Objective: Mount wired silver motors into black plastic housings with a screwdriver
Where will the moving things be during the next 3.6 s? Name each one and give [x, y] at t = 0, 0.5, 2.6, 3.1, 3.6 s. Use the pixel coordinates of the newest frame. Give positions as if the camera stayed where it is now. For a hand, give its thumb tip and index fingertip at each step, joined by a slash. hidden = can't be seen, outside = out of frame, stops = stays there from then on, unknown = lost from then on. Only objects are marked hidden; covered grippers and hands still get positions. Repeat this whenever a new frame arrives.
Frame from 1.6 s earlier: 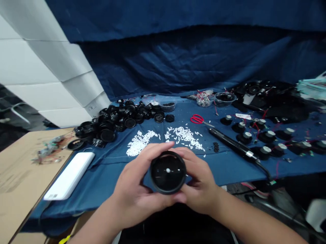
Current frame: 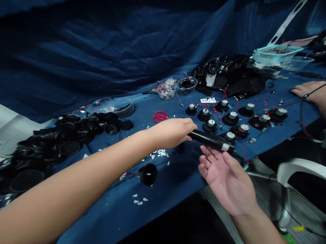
black electric screwdriver: [210, 140] [224, 149] hidden hidden [190, 170]
left hand: [190, 140]/[196, 135] [170, 137]/[171, 137] [144, 179]/[143, 174] [154, 189]/[154, 164] [153, 190]/[155, 163]
right hand: [220, 149]/[209, 144] [229, 144]/[227, 140] unknown

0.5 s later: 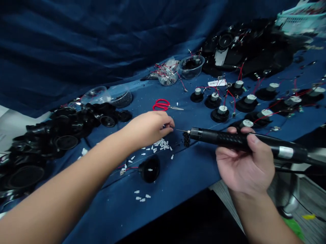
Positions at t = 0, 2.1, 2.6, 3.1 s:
black electric screwdriver: [242, 142] hidden hidden [199, 168]
left hand: [172, 129]/[174, 128] [145, 176]/[143, 172] [156, 186]/[155, 159] [155, 187]/[157, 158]

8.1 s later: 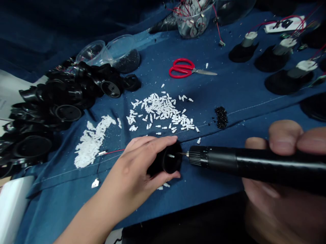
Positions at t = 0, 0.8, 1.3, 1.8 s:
black plastic housing: [169, 159] [168, 160] [168, 156] [162, 149]
black electric screwdriver: hidden [250, 169] outside outside
left hand: [176, 172]/[176, 141] [176, 172]/[176, 143] [172, 168]/[176, 140] [172, 160]/[169, 146]

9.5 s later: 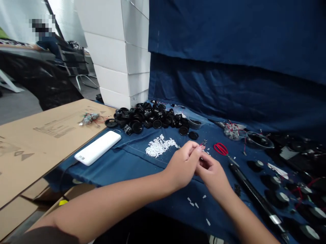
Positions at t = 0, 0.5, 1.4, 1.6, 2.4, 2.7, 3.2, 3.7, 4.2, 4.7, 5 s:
wired silver motor: [200, 156] [211, 152] [207, 153] [208, 153] [197, 163] [192, 167] [192, 170] [188, 179] [188, 180] [193, 177] [205, 161]
left hand: [201, 148]/[201, 153] [180, 141]/[179, 143] [177, 147]/[175, 147] [177, 147]/[176, 148] [184, 167]/[187, 167] [184, 170]/[186, 170] [184, 172]/[185, 172] [182, 182]/[179, 181] [182, 185]/[178, 181] [182, 179]/[180, 179] [185, 175]/[185, 175]
right hand: [188, 163]/[189, 159] [212, 150]/[210, 148] [207, 154]/[208, 150] [208, 154]/[209, 150] [196, 166]/[198, 160] [191, 172]/[194, 164] [190, 176]/[193, 166] [186, 185]/[187, 176] [185, 186]/[185, 179] [191, 184]/[190, 175] [202, 162]/[202, 160]

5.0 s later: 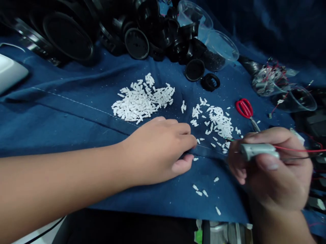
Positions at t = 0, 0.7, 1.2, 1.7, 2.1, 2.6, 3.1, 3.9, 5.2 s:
wired silver motor: [259, 152] [245, 149] [228, 156] [210, 160] [202, 161] [202, 163] hidden hidden [215, 149]
left hand: [190, 156]/[188, 153] [195, 164]/[192, 165] [185, 159]/[186, 161] [188, 161]/[191, 160] [186, 160]/[185, 160] [185, 162]/[184, 163] [193, 174]/[194, 171] [201, 203]/[196, 198] [77, 42]/outside
right hand: [250, 153]/[247, 145] [242, 151]/[242, 144] [217, 160]/[223, 152] [201, 169]/[207, 159] [195, 169]/[198, 159] [193, 169]/[200, 163] [197, 172]/[210, 171] [190, 170]/[193, 169] [204, 148]/[206, 143]

